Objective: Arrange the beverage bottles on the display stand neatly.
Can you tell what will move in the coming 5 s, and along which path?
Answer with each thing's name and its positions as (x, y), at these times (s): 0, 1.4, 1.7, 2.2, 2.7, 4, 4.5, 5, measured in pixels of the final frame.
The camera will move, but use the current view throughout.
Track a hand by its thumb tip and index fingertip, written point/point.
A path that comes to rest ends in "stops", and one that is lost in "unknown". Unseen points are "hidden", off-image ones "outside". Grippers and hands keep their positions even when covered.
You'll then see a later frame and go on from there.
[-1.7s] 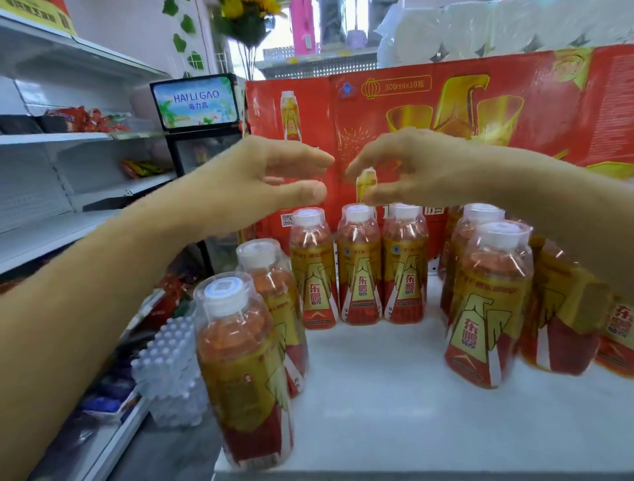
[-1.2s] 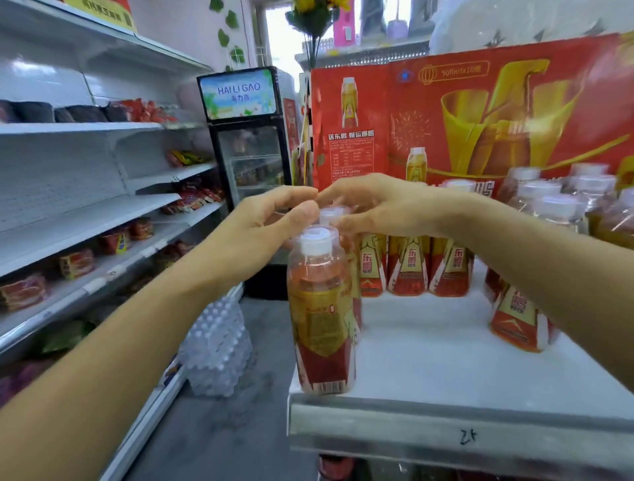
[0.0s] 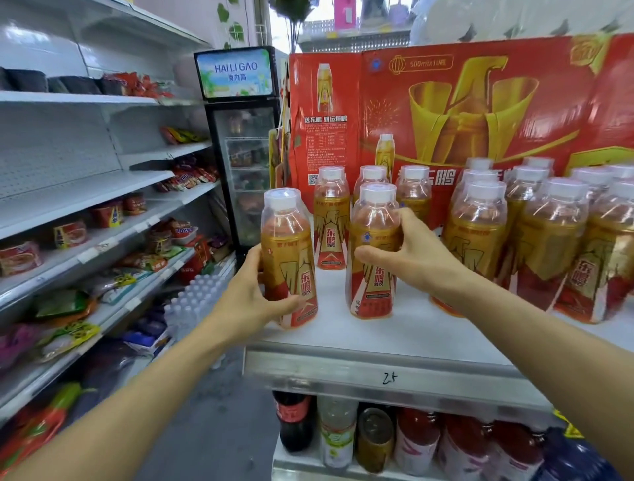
gold and red drink bottle: (288, 260) (331, 236) (332, 233) (339, 259) stops
gold and red drink bottle: (374, 252) (378, 238) (376, 235) (378, 242) stops
gold and red drink bottle: (472, 246) (472, 246) (472, 246) (472, 246) (469, 251) (421, 240) stops
gold and red drink bottle: (474, 182) (474, 182) (474, 182) (474, 182) (474, 182) (474, 182) (478, 223) (464, 220)
left hand: (309, 301)/(286, 250) (338, 280)/(328, 236) (340, 276)/(332, 238) (343, 266)/(303, 222) (396, 230)/(385, 148) (403, 227)/(393, 157) (477, 155)/(449, 130) (471, 164)/(436, 170)
right hand: (354, 250)/(373, 220) (361, 279)/(391, 237) (363, 276)/(386, 241) (398, 281)/(394, 260) (446, 270)/(498, 230) (446, 228)/(450, 217) (485, 187)/(465, 170) (458, 191)/(445, 169)

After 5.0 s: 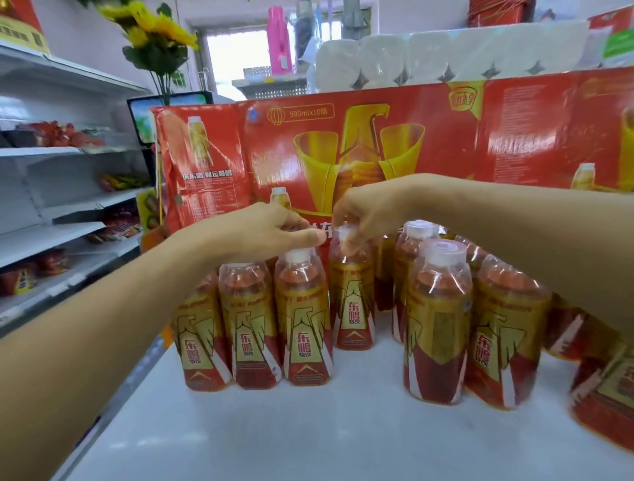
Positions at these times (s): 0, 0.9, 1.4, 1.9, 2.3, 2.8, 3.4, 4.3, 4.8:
gold and red drink bottle: (352, 290) (344, 291) (343, 290) (343, 291) (345, 291) (348, 290) (343, 242) stops
gold and red drink bottle: (411, 268) (402, 284) (387, 284) (391, 284) (387, 287) (392, 287) (396, 281) stops
gold and red drink bottle: (437, 322) (437, 322) (437, 322) (437, 322) (437, 322) (437, 322) (429, 329) (361, 315) (357, 312)
left hand: (333, 233)/(316, 232) (362, 238)/(357, 215) (361, 244)/(357, 218) (359, 249)/(355, 216) (359, 251)/(357, 215) (360, 253)/(358, 216) (331, 292)/(325, 232) (309, 313)/(299, 238) (335, 316)/(312, 230)
right hand: (343, 255)/(336, 226) (401, 241)/(390, 227) (379, 239)/(375, 228) (387, 236)/(383, 223) (379, 236)/(380, 225) (378, 235)/(379, 223) (411, 292)/(392, 254) (340, 345)/(378, 305) (354, 352)/(392, 285)

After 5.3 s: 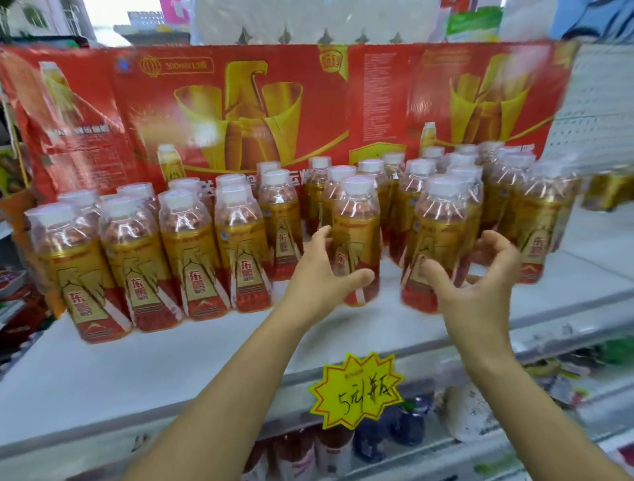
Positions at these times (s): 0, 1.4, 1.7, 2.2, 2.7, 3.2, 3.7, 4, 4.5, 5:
gold and red drink bottle: (355, 241) (60, 318) (60, 311) (57, 305) (38, 300) stops
gold and red drink bottle: (434, 245) (148, 304) (138, 296) (133, 291) (138, 341) stops
gold and red drink bottle: (337, 193) (337, 193) (337, 193) (337, 193) (337, 193) (345, 222) (343, 227) (332, 248) (222, 288) (209, 293)
gold and red drink bottle: (468, 203) (468, 203) (468, 203) (468, 203) (468, 203) (453, 227) (454, 228) (415, 242) (303, 273) (267, 278)
left hand: (374, 273)/(333, 224) (116, 352)/(48, 306) (105, 364)/(40, 303) (102, 353)/(42, 295) (175, 308)/(158, 263) (360, 226)/(331, 176) (369, 212)/(326, 164) (357, 234)/(314, 175) (238, 273)/(207, 202) (214, 273)/(194, 197)
right hand: (428, 260)/(476, 235) (134, 350)/(159, 297) (126, 342)/(151, 294) (116, 334)/(149, 286) (236, 274)/(236, 256) (442, 208)/(469, 170) (441, 214)/(469, 160) (400, 229)/(427, 172) (276, 264)/(297, 192) (261, 285)/(249, 196)

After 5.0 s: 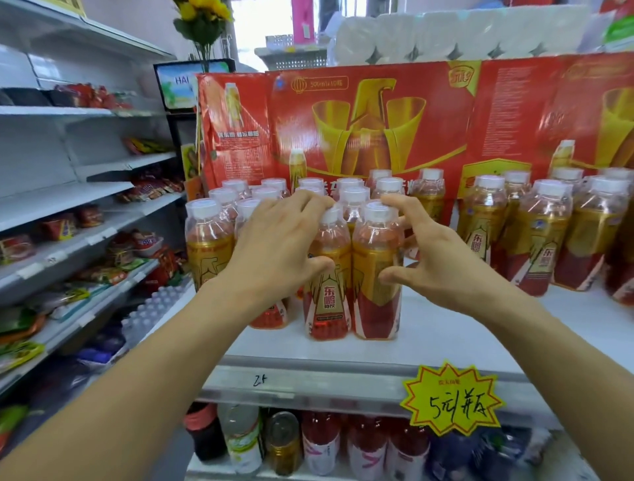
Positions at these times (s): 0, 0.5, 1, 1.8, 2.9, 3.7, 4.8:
gold and red drink bottle: (389, 190) (389, 190) (389, 190) (389, 190) (389, 190) (397, 230) (469, 244)
gold and red drink bottle: (379, 177) (379, 177) (379, 177) (379, 177) (379, 177) (399, 193) (406, 205)
gold and red drink bottle: (328, 275) (317, 271) (312, 272) stops
gold and red drink bottle: (377, 273) (366, 272) (365, 269) (354, 266) (352, 273) stops
left hand: (340, 258)/(333, 193) (322, 256)/(318, 197) (327, 261)/(320, 186) (317, 271)/(317, 188) (406, 180)/(400, 164) (410, 200)/(402, 184) (393, 186)/(383, 185)
right hand: (375, 277)/(378, 197) (346, 232)/(367, 198) (346, 256)/(379, 215) (344, 288)/(368, 221) (428, 157)/(412, 156) (385, 174)/(377, 175) (450, 202)/(454, 184)

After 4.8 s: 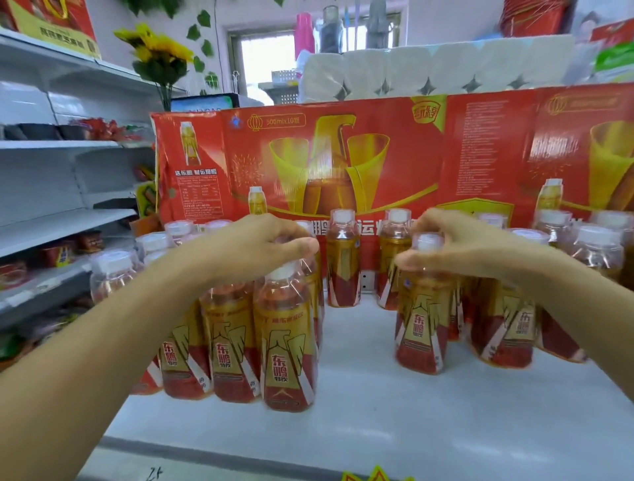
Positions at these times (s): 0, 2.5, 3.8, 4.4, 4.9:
gold and red drink bottle: (424, 305) (382, 294) (351, 307) stops
gold and red drink bottle: (343, 260) (342, 273) (346, 231) (344, 232) hidden
gold and red drink bottle: (394, 260) hidden (398, 262) (388, 276) (390, 277)
gold and red drink bottle: (458, 307) (458, 307) (458, 307) (458, 307) (453, 280)
left hand: (321, 240)/(321, 235) (344, 226)/(348, 220) (355, 226)/(362, 216) (352, 228)/(360, 217) (378, 252)/(377, 230)
right hand: (395, 258)/(409, 233) (376, 255)/(362, 238) (391, 224)/(393, 221) (373, 234)/(375, 221) (439, 241)/(432, 214)

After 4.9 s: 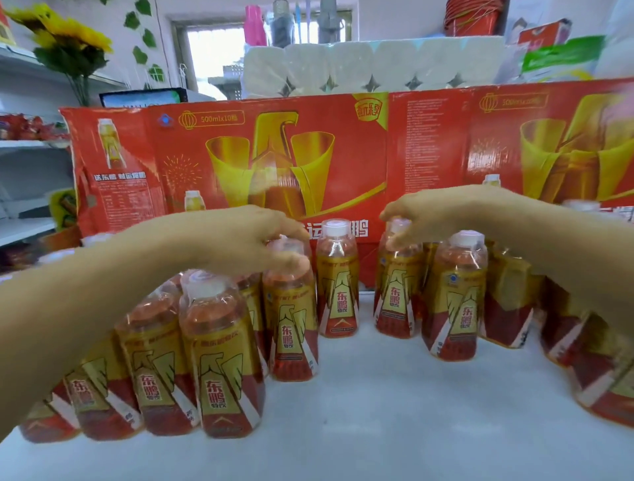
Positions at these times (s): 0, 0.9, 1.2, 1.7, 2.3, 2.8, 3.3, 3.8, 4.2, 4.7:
gold and red drink bottle: (338, 280) (338, 280) (338, 285) (338, 262) stops
gold and red drink bottle: (398, 281) (389, 289) (382, 285) (388, 294) stops
gold and red drink bottle: (455, 298) (455, 298) (455, 298) (455, 298) (440, 311) (371, 354) (366, 343) (290, 343) (290, 341) (287, 355)
gold and red drink bottle: (510, 296) (510, 296) (510, 296) (510, 296) (531, 291) (491, 320) (484, 310) stops
left hand: (315, 260)/(319, 235) (345, 240)/(347, 206) (342, 258)/(344, 233) (448, 259)/(445, 207) (484, 284)/(457, 223) (407, 322)/(397, 242) (248, 347)/(216, 259) (217, 377)/(209, 275) (229, 378)/(206, 276) (312, 337)/(292, 245)
right hand: (383, 241)/(378, 213) (376, 249)/(368, 228) (371, 243)/(357, 224) (451, 193)/(438, 178) (509, 241)/(502, 222) (466, 265)/(472, 248) (374, 431)/(368, 360) (280, 417)/(304, 362) (277, 418)/(304, 352) (459, 358)/(492, 305)

